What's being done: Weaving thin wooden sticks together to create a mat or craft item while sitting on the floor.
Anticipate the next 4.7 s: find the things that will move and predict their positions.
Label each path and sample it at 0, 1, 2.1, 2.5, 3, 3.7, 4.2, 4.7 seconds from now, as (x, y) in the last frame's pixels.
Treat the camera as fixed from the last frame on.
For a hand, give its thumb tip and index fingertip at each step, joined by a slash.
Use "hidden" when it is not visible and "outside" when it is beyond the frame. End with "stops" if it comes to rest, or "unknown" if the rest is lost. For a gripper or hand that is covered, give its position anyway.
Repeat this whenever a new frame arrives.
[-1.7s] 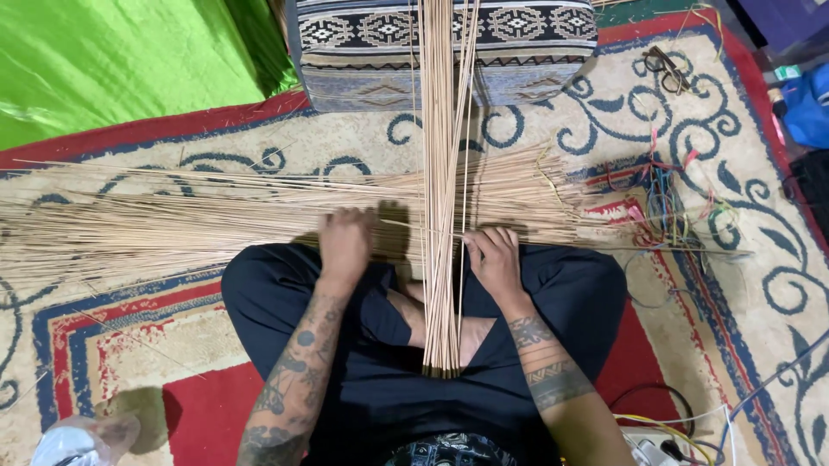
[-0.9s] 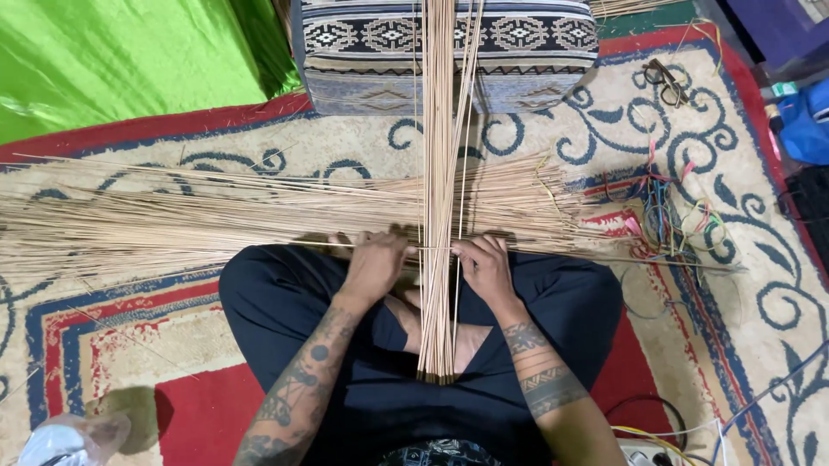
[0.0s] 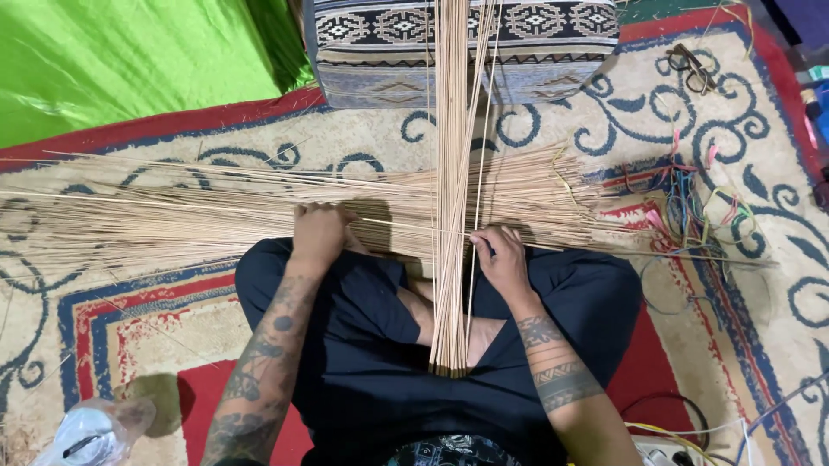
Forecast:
thin wooden stick: (304, 214) (375, 230) (371, 227) (369, 227) (372, 229) (382, 234) stops
left hand: (351, 231)/(346, 219) (412, 233)/(412, 232) (391, 229)/(399, 230) (394, 229)/(400, 226) (401, 232)/(404, 230) (411, 238)/(410, 242) (402, 239)/(411, 239) (400, 240)/(412, 239)
right hand: (473, 238)/(473, 235) (485, 232)/(492, 230) (469, 249)/(456, 236) (428, 260)/(442, 239) (439, 257)/(465, 236) (534, 222)/(515, 225) (552, 219)/(539, 221) (516, 222)/(510, 225)

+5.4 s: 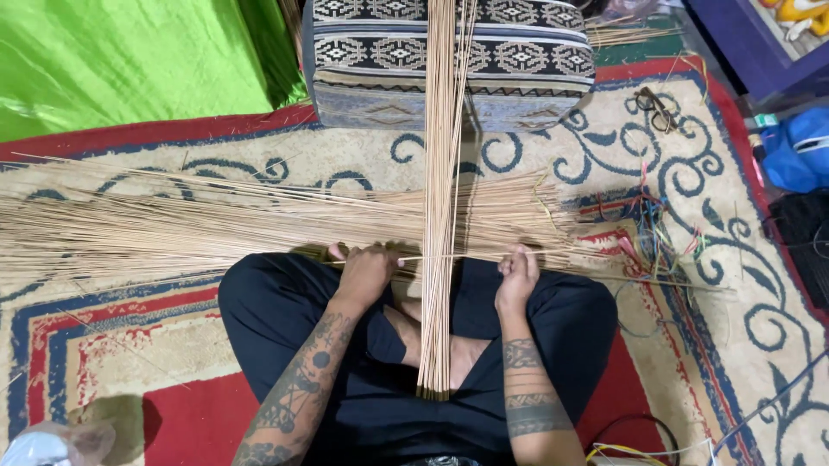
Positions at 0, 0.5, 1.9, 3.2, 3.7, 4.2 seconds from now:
thin wooden stick: (376, 260) (370, 258) (344, 212) (347, 232) (341, 229) (341, 236)
left hand: (390, 257)/(395, 266) (402, 259)/(399, 263) (361, 228)/(347, 222) (378, 228)/(383, 230) (375, 226)/(381, 229) (332, 225)/(344, 227)
right hand: (517, 247)/(513, 245) (545, 240)/(546, 237) (535, 250)/(527, 245) (481, 246)/(475, 245) (477, 248)/(473, 249) (496, 243)/(491, 244)

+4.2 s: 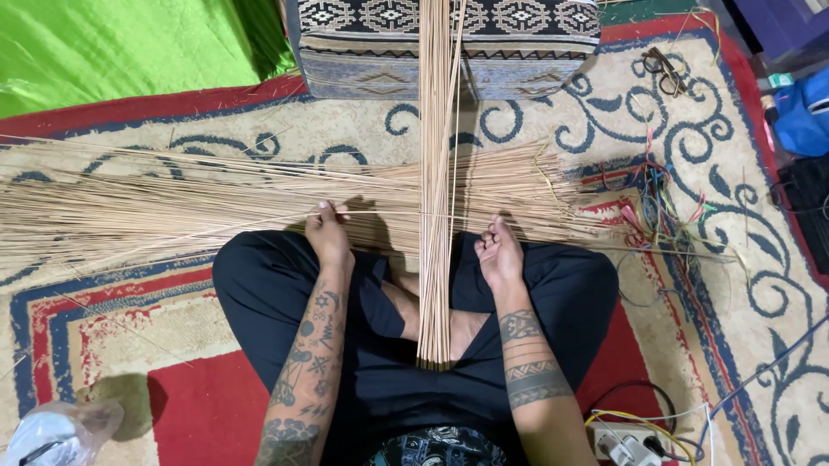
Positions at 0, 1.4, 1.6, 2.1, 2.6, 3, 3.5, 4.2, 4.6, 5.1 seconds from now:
thin wooden stick: (337, 214) (332, 214) (331, 215) (318, 220) (320, 194) (298, 188) (296, 196) (302, 221) (293, 202) (289, 213)
left hand: (327, 203)/(339, 204) (370, 204)/(375, 211) (385, 211)/(387, 215) (367, 205)/(372, 210) (390, 223)/(387, 215) (343, 199)/(343, 194) (304, 205)/(323, 201) (416, 232)/(413, 234) (376, 212)/(372, 206) (377, 215)/(383, 214)
right hand: (495, 218)/(491, 219) (470, 225)/(473, 226) (475, 224)/(477, 222) (494, 224)/(498, 223) (498, 223)/(501, 222) (505, 224)/(512, 222) (500, 227)/(508, 222) (479, 226)/(475, 223) (491, 224)/(491, 218) (482, 228)/(484, 223)

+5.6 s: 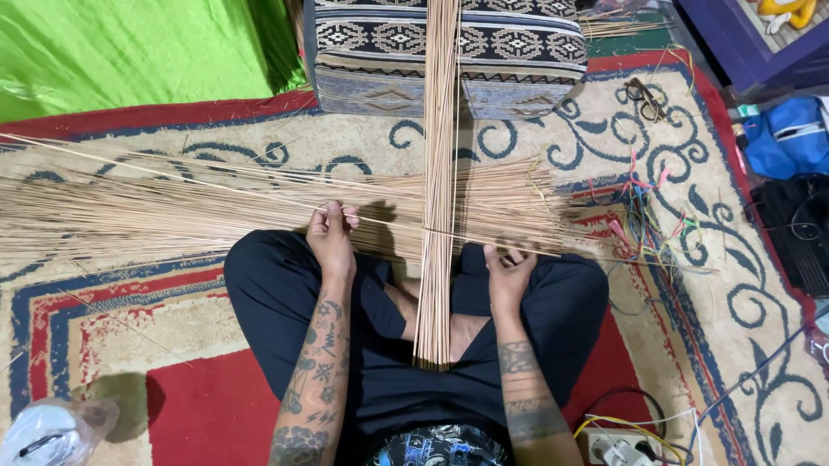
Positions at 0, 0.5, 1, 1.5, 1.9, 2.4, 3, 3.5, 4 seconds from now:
thin wooden stick: (278, 198) (270, 110) (467, 172) (461, 164) (461, 164) (461, 164) (461, 164) (461, 164) hidden
thin wooden stick: hidden hidden hidden hidden hidden hidden (225, 169) (145, 160) (154, 143)
left hand: (332, 204)/(339, 204) (341, 203)/(364, 202) (375, 211)/(383, 214) (410, 235)/(411, 237) (393, 239)/(398, 215) (380, 219)/(385, 215) (233, 177)/(237, 182) (255, 137)/(265, 125) (181, 151)/(198, 117)
right hand: (490, 246)/(526, 245) (518, 253)/(505, 249) (460, 275)/(454, 271) (468, 226)/(470, 216) (475, 225)/(475, 224) (460, 234)/(459, 229) (489, 208)/(482, 208) (495, 203)/(496, 196) (471, 226)/(468, 209)

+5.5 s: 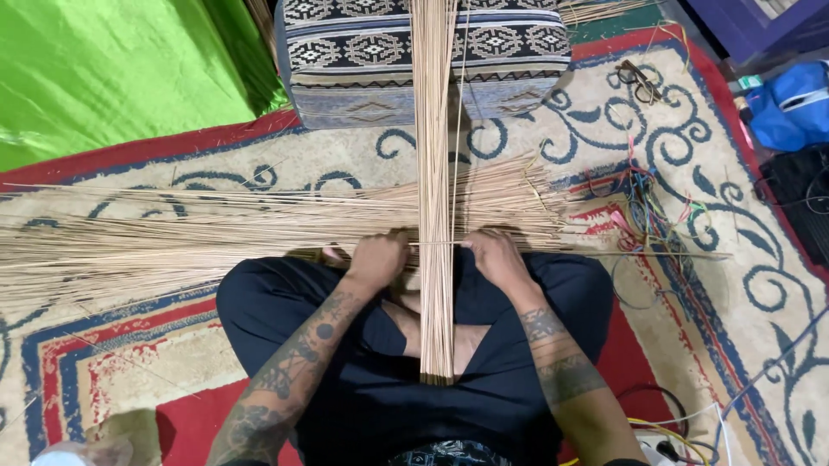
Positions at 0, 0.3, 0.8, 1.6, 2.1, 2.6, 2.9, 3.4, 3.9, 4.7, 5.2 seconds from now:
thin wooden stick: (350, 246) (313, 234) (338, 226) (341, 236) (308, 222) (336, 249) (285, 221) (285, 218) (277, 192) (452, 154) (571, 136)
left hand: (405, 251)/(395, 252) (337, 239)/(341, 234) (371, 228)/(363, 230) (379, 239)/(370, 239) (340, 233)/(341, 229) (387, 254)/(389, 249) (313, 230)/(313, 225) (341, 229)/(348, 230) (350, 215)/(352, 213) (407, 277)/(412, 268) (398, 305)/(397, 303)
right hand: (466, 240)/(466, 248) (487, 233)/(486, 237) (472, 234)/(467, 231) (490, 231)/(492, 234) (470, 243)/(476, 246) (465, 244)/(465, 245) (457, 247)/(459, 247) (458, 247)/(459, 248) (468, 245)/(467, 238) (468, 310)/(452, 315) (432, 271)/(427, 267)

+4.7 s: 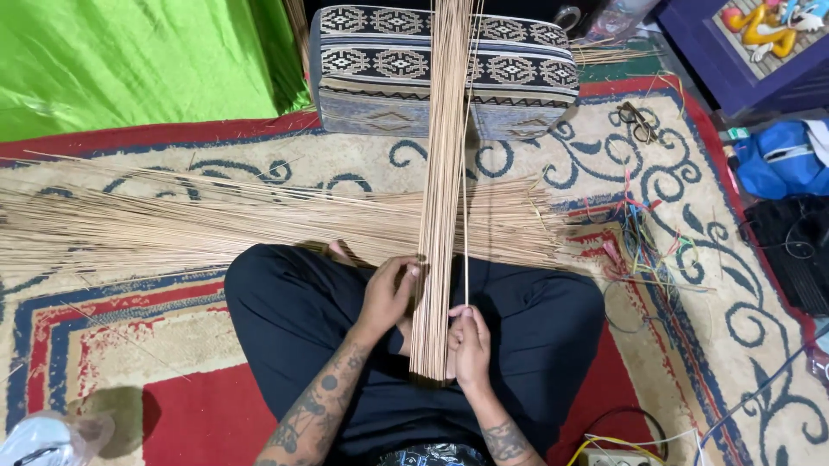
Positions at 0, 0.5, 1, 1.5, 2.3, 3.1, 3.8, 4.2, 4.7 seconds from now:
thin wooden stick: (466, 162) (580, 152) (430, 241) (550, 262) (430, 253) (356, 250) (280, 288) (281, 294) (277, 311)
left hand: (414, 272)/(418, 265) (405, 295)/(404, 293) (368, 230)/(367, 205) (288, 240)/(297, 226) (358, 239)/(362, 228) (373, 252)/(376, 239) (393, 267)/(399, 265) (398, 272)/(405, 271) (414, 283)/(427, 288)
right hand: (468, 310)/(452, 314) (440, 266)/(435, 262) (479, 248)/(464, 245) (519, 247)/(496, 245) (488, 250)/(467, 246) (481, 268)/(477, 256) (465, 280)/(465, 270) (467, 280)/(461, 274) (479, 282)/(473, 279)

